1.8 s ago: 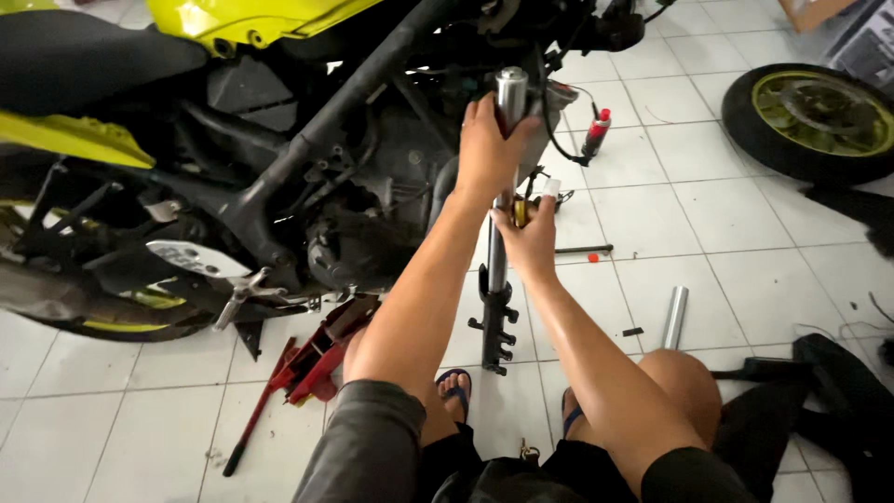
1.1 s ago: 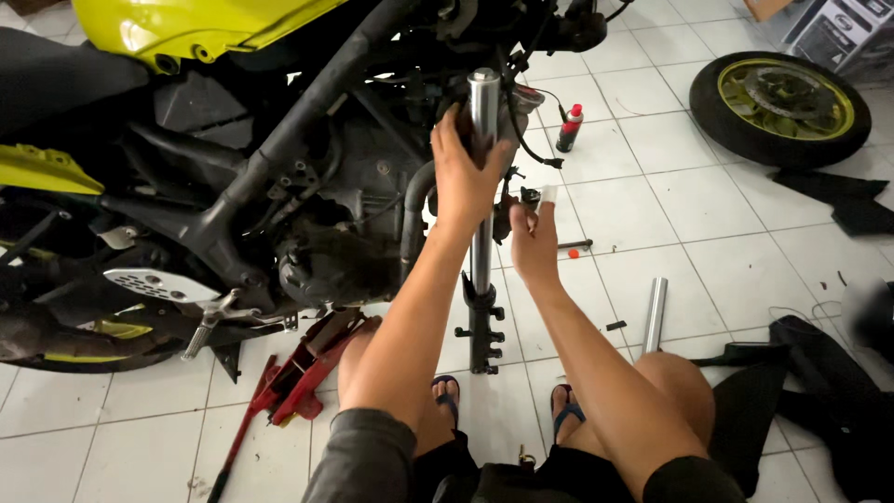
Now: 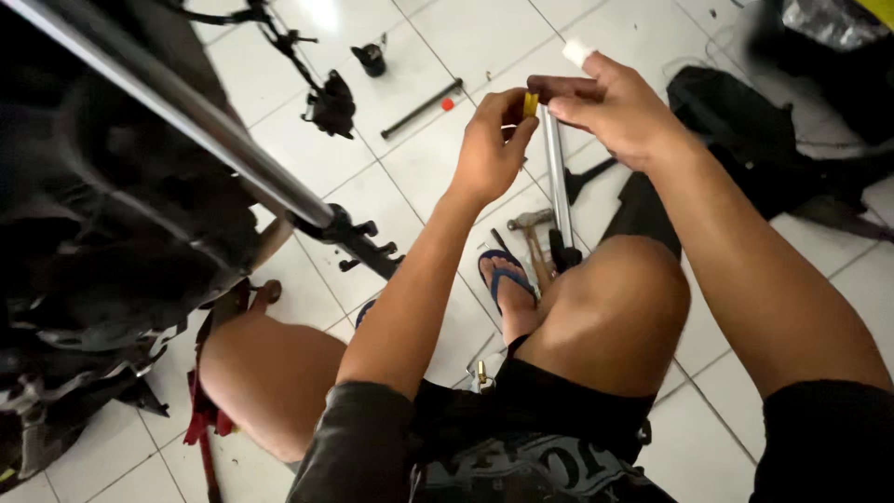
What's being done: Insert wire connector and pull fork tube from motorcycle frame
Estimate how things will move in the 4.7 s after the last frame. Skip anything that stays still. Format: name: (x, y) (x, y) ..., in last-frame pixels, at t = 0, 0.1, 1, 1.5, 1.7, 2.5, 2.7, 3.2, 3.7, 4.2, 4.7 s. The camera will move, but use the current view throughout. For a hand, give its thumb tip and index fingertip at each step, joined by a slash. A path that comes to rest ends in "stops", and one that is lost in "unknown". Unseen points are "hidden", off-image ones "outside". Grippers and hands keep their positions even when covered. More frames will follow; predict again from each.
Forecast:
yellow-handled screwdriver: (529, 105) (539, 122) (520, 228) (525, 160) (490, 117) outside outside outside outside outside outside
ball-peen hammer with wooden handle: (538, 256) (538, 256) (544, 228) (550, 176) (545, 138) outside outside outside outside outside outside
left hand: (529, 119)/(528, 95) (539, 133)/(538, 116) (528, 226)/(519, 229) (532, 158)/(527, 162) (501, 116)/(502, 119) outside outside outside outside outside outside
right hand: (557, 103)/(594, 91) (561, 123)/(587, 112) (533, 234)/(546, 213) (542, 180)/(553, 150) (544, 165)/(549, 126) outside outside outside outside outside outside

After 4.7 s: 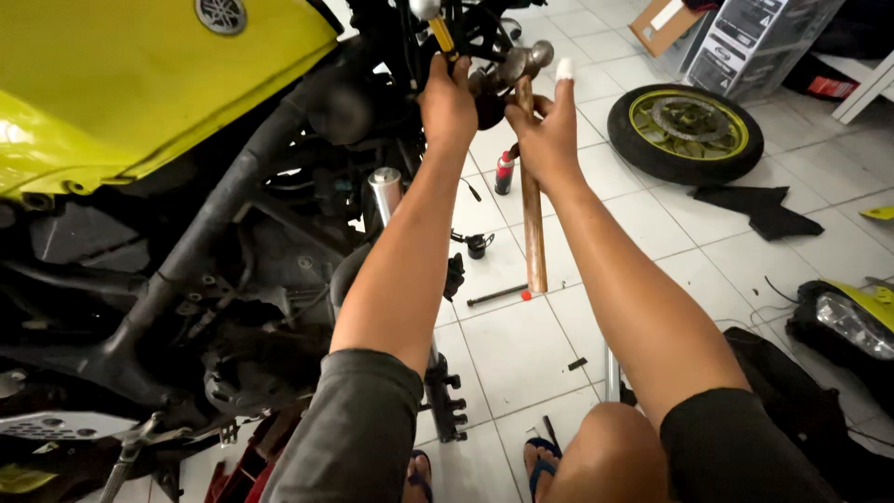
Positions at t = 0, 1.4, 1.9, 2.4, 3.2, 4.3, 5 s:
yellow-handled screwdriver: (443, 38) (454, 42) (456, 50) (461, 41) (471, 48) (474, 52) (483, 45)
ball-peen hammer with wooden handle: (531, 168) (551, 133) (541, 76) (541, 73) (553, 73) (567, 51) (571, 57)
left hand: (460, 59)/(461, 69) (465, 70)/(476, 92) (462, 72)/(477, 97) (467, 73)/(479, 95) (476, 76)/(481, 86) (481, 74)/(483, 86) (486, 74)/(489, 80)
right hand: (509, 105)/(548, 65) (505, 68)/(531, 38) (465, 4)/(485, 1) outside/(473, 12) outside/(473, 18) outside/(470, 1) outside/(488, 1)

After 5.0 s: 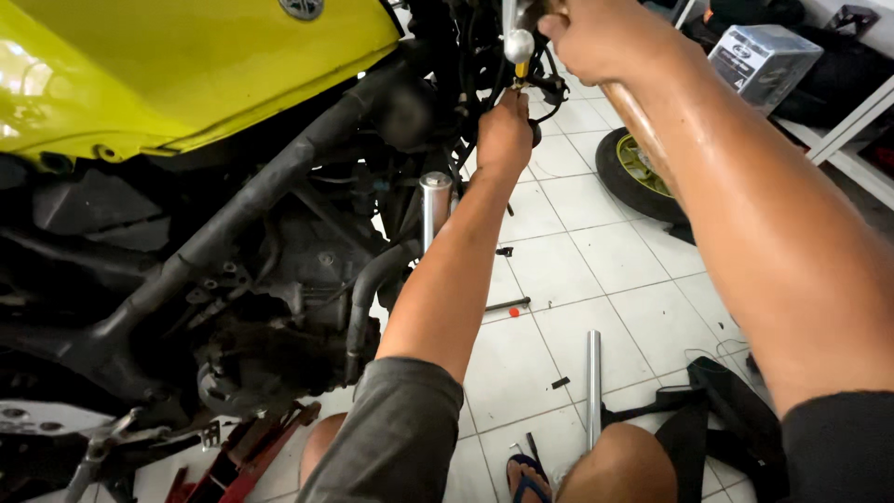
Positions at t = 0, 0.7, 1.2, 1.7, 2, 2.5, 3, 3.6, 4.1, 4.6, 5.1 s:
yellow-handled screwdriver: (521, 73) (514, 74) (514, 77) (516, 78) (516, 78) (511, 76) (493, 66) (489, 69) (487, 64) (480, 62) (490, 68)
ball-peen hammer with wooden handle: (622, 98) (651, 98) (651, 100) (647, 89) (623, 94) (628, 109) (677, 205) (562, 223) (531, 210) stops
left hand: (521, 100)/(520, 106) (515, 103)/(517, 115) (518, 105)/(517, 112) (517, 106)/(518, 109) (517, 105)/(514, 107) (510, 107)/(514, 114) (503, 102)/(511, 118) (498, 95)/(508, 116) (499, 101)/(508, 105) (501, 104)/(507, 90) (510, 110)/(464, 31)
right hand: (561, 23)/(547, 35) (623, 51)/(603, 38) (578, 4)/(609, 44) outside/(584, 41) (541, 35)/(557, 52) (546, 34)/(553, 33) (623, 138)/(636, 107) (550, 159)/(581, 155) (534, 135)/(568, 136) stops

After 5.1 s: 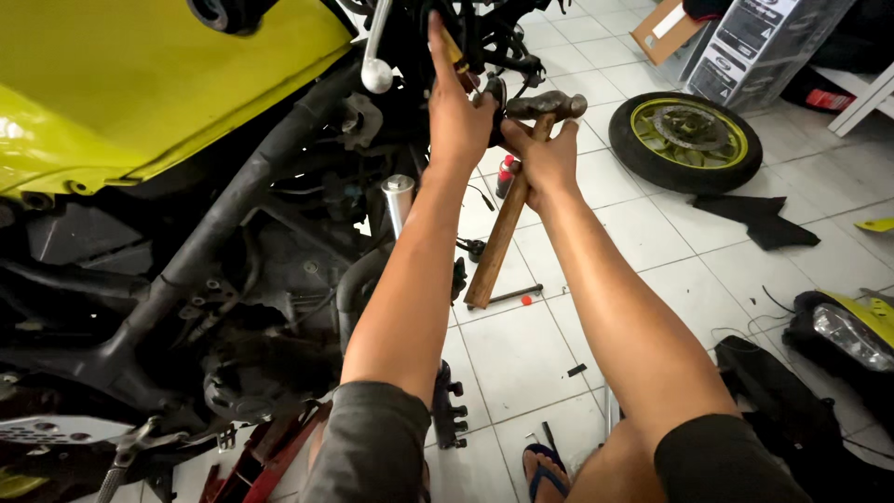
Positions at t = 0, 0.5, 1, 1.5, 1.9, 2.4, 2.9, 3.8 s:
yellow-handled screwdriver: (455, 53) (451, 42) (464, 52) (468, 55) (466, 48) stops
left hand: (483, 95)/(422, 18) (466, 73)/(441, 27) (475, 68)/(451, 23) (478, 75)/(458, 38) (475, 59)/(470, 28) (483, 56)/(467, 29) (483, 54)/(465, 25) (484, 49)/(462, 33)

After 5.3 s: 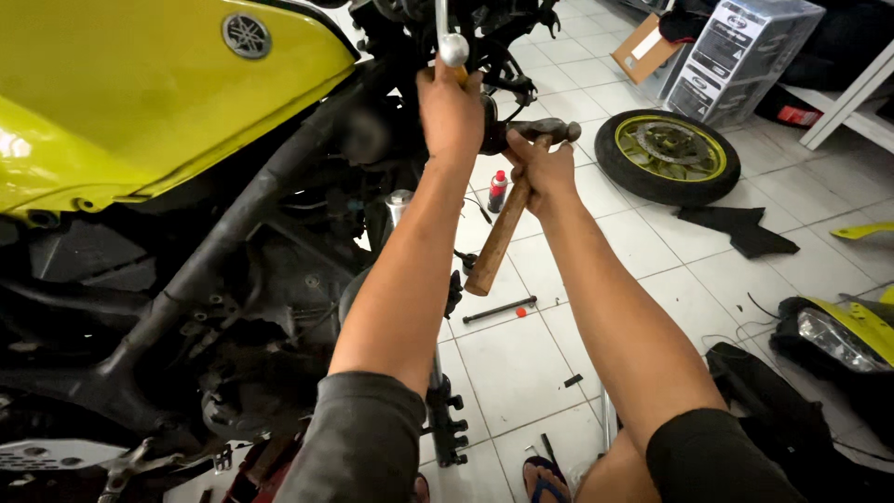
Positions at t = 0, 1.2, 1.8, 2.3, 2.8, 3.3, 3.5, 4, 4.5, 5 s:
yellow-handled screwdriver: (461, 74) (465, 75) (464, 75) (459, 75) (472, 72) (475, 76) stops
ball-peen hammer with wooden handle: (513, 207) (512, 206) (512, 207) (543, 212) (587, 152) (578, 120) (592, 111) (594, 109) (610, 114) (588, 126)
left hand: (477, 77)/(456, 56) (483, 117)/(464, 87) (480, 114)/(463, 78) (478, 118)/(452, 78) (475, 118)/(461, 68) (479, 120)/(472, 84) (476, 120)/(472, 75) (478, 122)/(474, 82) stops
right hand: (512, 134)/(546, 137) (511, 131)/(545, 137) (510, 132)/(543, 141) (522, 144)/(565, 138) (541, 42)/(577, 35) (504, 5)/(498, 16) (528, 3)/(499, 10) (539, 47)/(521, 42) (549, 55)/(554, 56) (532, 54)/(503, 61)

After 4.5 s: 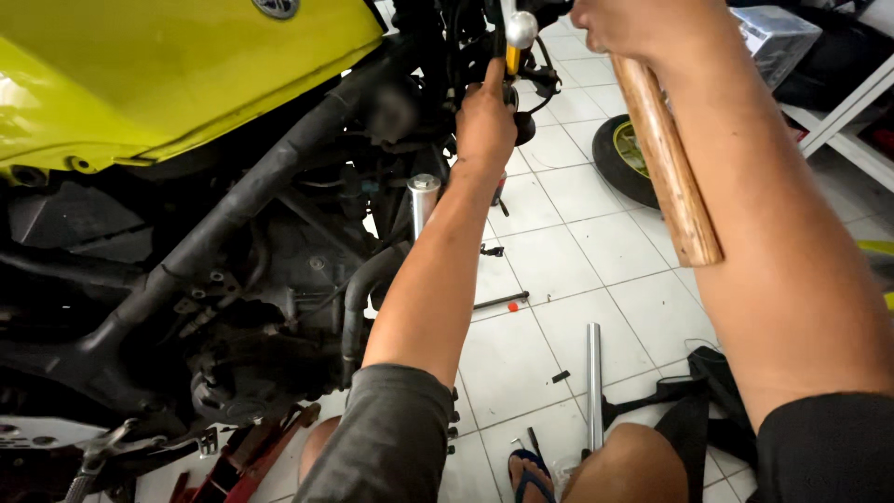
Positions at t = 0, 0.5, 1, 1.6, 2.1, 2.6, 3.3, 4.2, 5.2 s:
chrome fork tube with black lower leg: (423, 212) (423, 212) (423, 212) (423, 212) (423, 212) (423, 212) (423, 212) (423, 212) (508, 292)
yellow-handled screwdriver: (513, 61) (510, 63) (504, 61) (478, 64) (513, 91) (535, 276) (509, 374) hidden hidden
ball-peen hammer with wooden handle: (648, 112) (626, 123) (616, 150) (591, 204) (587, 217) (563, 301) (513, 423) (502, 431) (492, 480)
left hand: (502, 110)/(502, 70) (500, 110)/(498, 68) (498, 102)/(495, 74) (501, 79)/(481, 74) (522, 103)/(507, 91) (543, 280)/(536, 290) (506, 382)/(505, 381) (501, 385)/(500, 378) (537, 313)/(501, 308)
right hand: (592, 45)/(597, 47) (577, 42)/(545, 47) (572, 28)/(574, 23) (573, 124)/(614, 102) (567, 148)/(589, 131) (549, 275)/(573, 258) (512, 383)/(529, 372) (495, 371)/(505, 370) (453, 360)/(472, 345)

